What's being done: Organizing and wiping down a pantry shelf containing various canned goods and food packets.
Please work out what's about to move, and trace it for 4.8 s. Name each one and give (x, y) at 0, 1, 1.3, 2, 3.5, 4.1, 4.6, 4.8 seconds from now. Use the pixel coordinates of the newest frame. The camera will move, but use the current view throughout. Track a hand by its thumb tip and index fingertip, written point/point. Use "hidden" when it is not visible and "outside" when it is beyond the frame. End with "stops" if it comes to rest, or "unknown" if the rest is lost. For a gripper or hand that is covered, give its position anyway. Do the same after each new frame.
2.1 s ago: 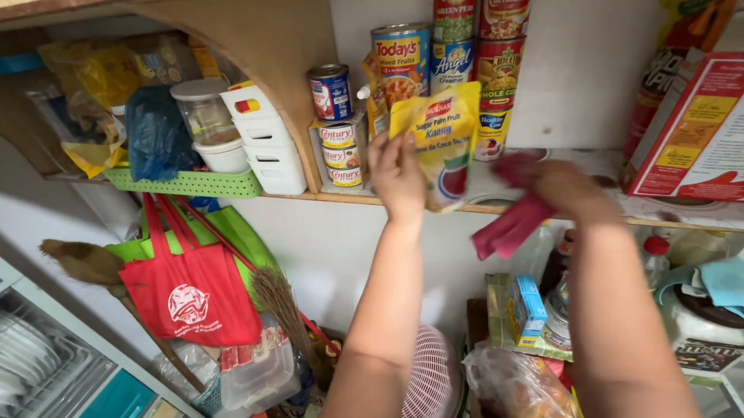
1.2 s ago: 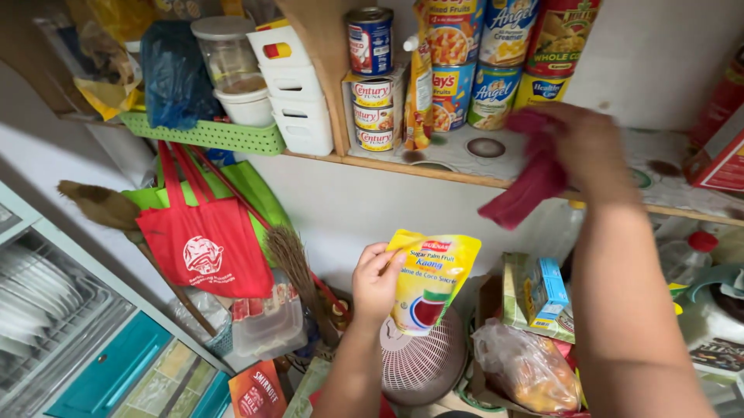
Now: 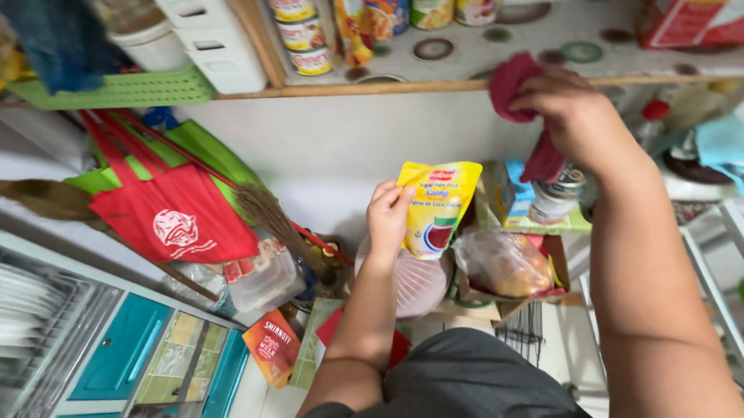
yellow sugar palm fruit pouch: (437, 207) outside outside hidden hidden hidden hidden hidden
dark pink cleaning cloth: (521, 102) outside outside outside hidden outside outside outside
left hand: (413, 190)/(409, 186) outside outside unknown
right hand: (546, 125)/(515, 107) outside outside unknown

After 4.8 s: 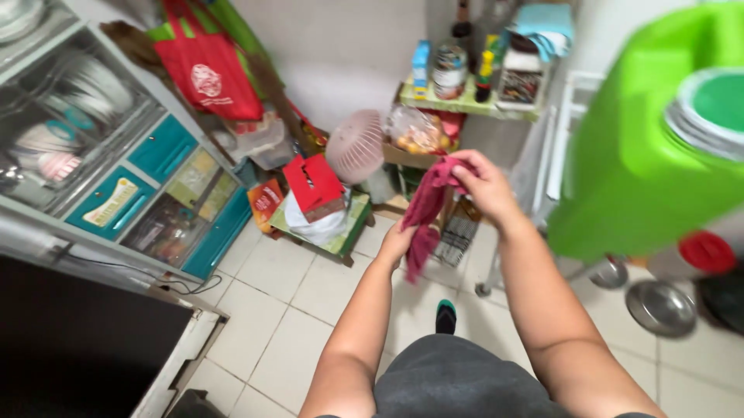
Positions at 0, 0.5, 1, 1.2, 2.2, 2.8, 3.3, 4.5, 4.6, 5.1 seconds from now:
dark pink cleaning cloth: (430, 207) (401, 112) outside outside outside outside outside outside outside outside
left hand: (421, 225)/(419, 216) (387, 103)/(387, 93) (350, 15)/outside outside outside outside outside outside outside outside
right hand: (454, 170)/(448, 161) (413, 139)/(404, 105) outside outside outside outside outside outside outside outside

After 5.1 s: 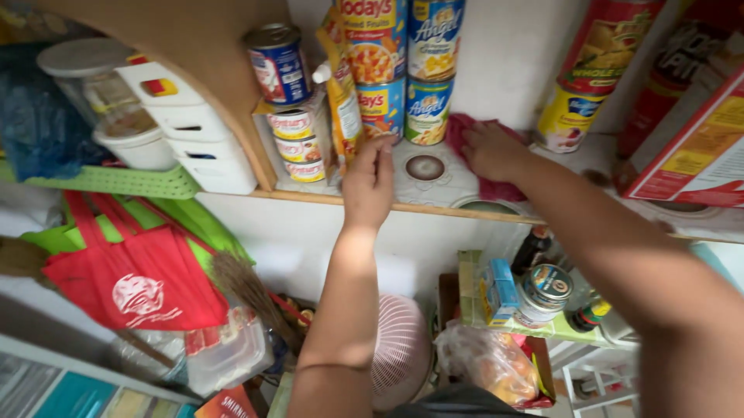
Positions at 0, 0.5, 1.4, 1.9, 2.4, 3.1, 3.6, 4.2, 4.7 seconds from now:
dark pink cleaning cloth: (479, 153) (417, 173) (415, 202) (497, 227) (505, 159) (436, 178) (549, 209) (554, 197) (546, 196)
stack of Angel cans and green peas can: (432, 52) (432, 52) (432, 52) (432, 52) (432, 52) (432, 52) (432, 52) (438, 58) (449, 37)
left hand: (388, 147)/(392, 136) (355, 157)/(367, 149) (364, 201)/(375, 196) (402, 204)/(406, 202) (441, 206)/(441, 200) (432, 205)/(427, 203) (426, 205)/(421, 204) (458, 139)/(423, 107) (451, 112)/(420, 89)
right hand: (462, 151)/(463, 135) (403, 170)/(397, 157) (410, 199)/(396, 182) (514, 227)/(485, 208) (472, 158)/(478, 137) (420, 178)/(408, 163) (558, 199)/(554, 185) (578, 165)/(589, 155) (537, 168)/(532, 159)

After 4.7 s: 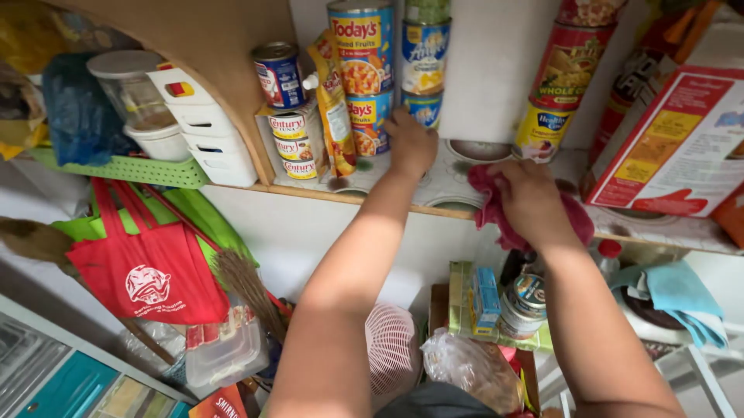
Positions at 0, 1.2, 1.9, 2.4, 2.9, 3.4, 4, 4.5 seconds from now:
dark pink cleaning cloth: (506, 207) (503, 192) (433, 158) (421, 162) (398, 182) (471, 203) (418, 264) (451, 268)
stack of Angel cans and green peas can: (424, 60) (509, 59) (488, 77) stops
orange spouted sauce pouch: (334, 107) (334, 107) (334, 107) (334, 107) (334, 107) (334, 107) (329, 97) (351, 98)
left hand: (430, 128)/(402, 106) (507, 132)/(488, 106) (355, 201)/(351, 198) (350, 195)/(345, 193) (351, 189)/(345, 190) (347, 177)/(338, 177) (354, 141)/(317, 112) (372, 133)/(347, 120)
right hand: (498, 180)/(493, 171) (484, 187)/(490, 170) (416, 159)/(418, 149) (400, 170)/(403, 155) (379, 199)/(369, 180) (482, 231)/(463, 213) (440, 268)/(415, 250) (473, 272)/(456, 250)

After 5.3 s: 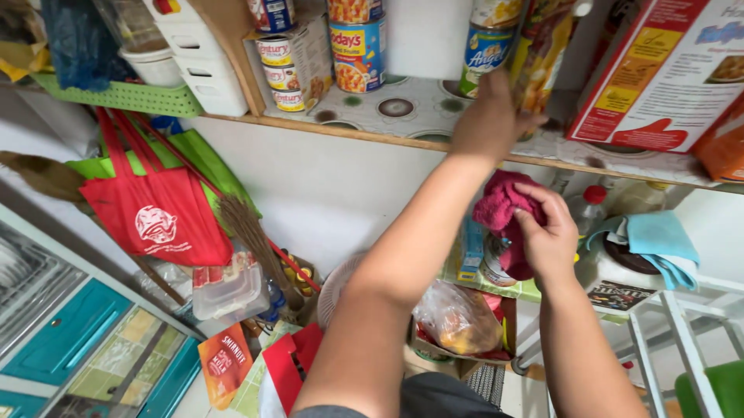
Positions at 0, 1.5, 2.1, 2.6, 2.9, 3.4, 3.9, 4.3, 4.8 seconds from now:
dark pink cleaning cloth: (505, 211) (408, 121) (423, 116) (434, 127) (482, 95) (416, 138) (390, 94) (369, 101) (354, 128)
stack of two Today's mixed fruit cans: (357, 37) (383, 2) (412, 2) (446, 22) (449, 31) stops
orange spouted sauce pouch: (541, 60) (531, 90) stops
Century tuna pack topped with blue can: (288, 64) (288, 64) (288, 64) (288, 64) (288, 64) (288, 64) (288, 64) (288, 64) (283, 46)
left hand: (540, 110)/(504, 69) (385, 65)/(377, 55) (403, 59)/(395, 49) (420, 67)/(415, 46) (398, 104)/(396, 75) (347, 212)/(353, 200) (326, 202)/(331, 192) (311, 175)/(314, 161) (314, 82)/(266, 47)
right hand: (517, 212)/(522, 189) (387, 64)/(409, 33) (421, 81)/(425, 31) (444, 92)/(458, 62) (484, 73)/(499, 48) (403, 139)/(398, 115) (376, 83)/(374, 69) (353, 100)/(350, 86) (348, 129)/(333, 118)

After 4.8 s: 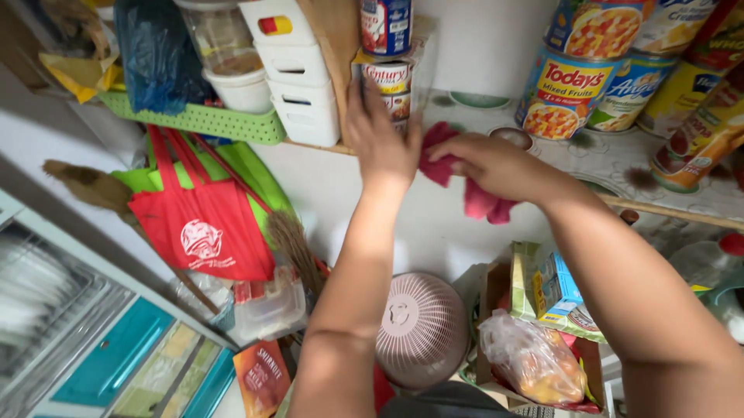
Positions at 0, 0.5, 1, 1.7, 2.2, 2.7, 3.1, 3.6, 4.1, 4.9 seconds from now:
dark pink cleaning cloth: (459, 172) (507, 162) (498, 159) (472, 134) (426, 105) (417, 124) (458, 178) (546, 229) (514, 236) (470, 209)
Century tuna pack topped with blue can: (389, 77) (395, 72) (403, 67) (387, 126) (321, 179) (329, 175) (357, 167) (408, 135) (416, 101) (430, 106)
left hand: (415, 117)/(367, 77) (435, 100)/(385, 68) (438, 81)/(367, 63) (406, 149)/(334, 128) (335, 209)/(267, 190) (339, 205)/(271, 186) (363, 196)/(292, 176) (422, 160)/(345, 135) (445, 115)/(363, 100) (417, 138)/(387, 104)
right hand: (451, 173)/(433, 158) (514, 145)/(501, 125) (505, 157)/(493, 140) (470, 129)/(460, 111) (422, 105)/(410, 89) (411, 125)/(390, 112) (420, 175)/(408, 162) (549, 227)/(516, 214) (486, 183)/(499, 127) (442, 160)/(468, 101)

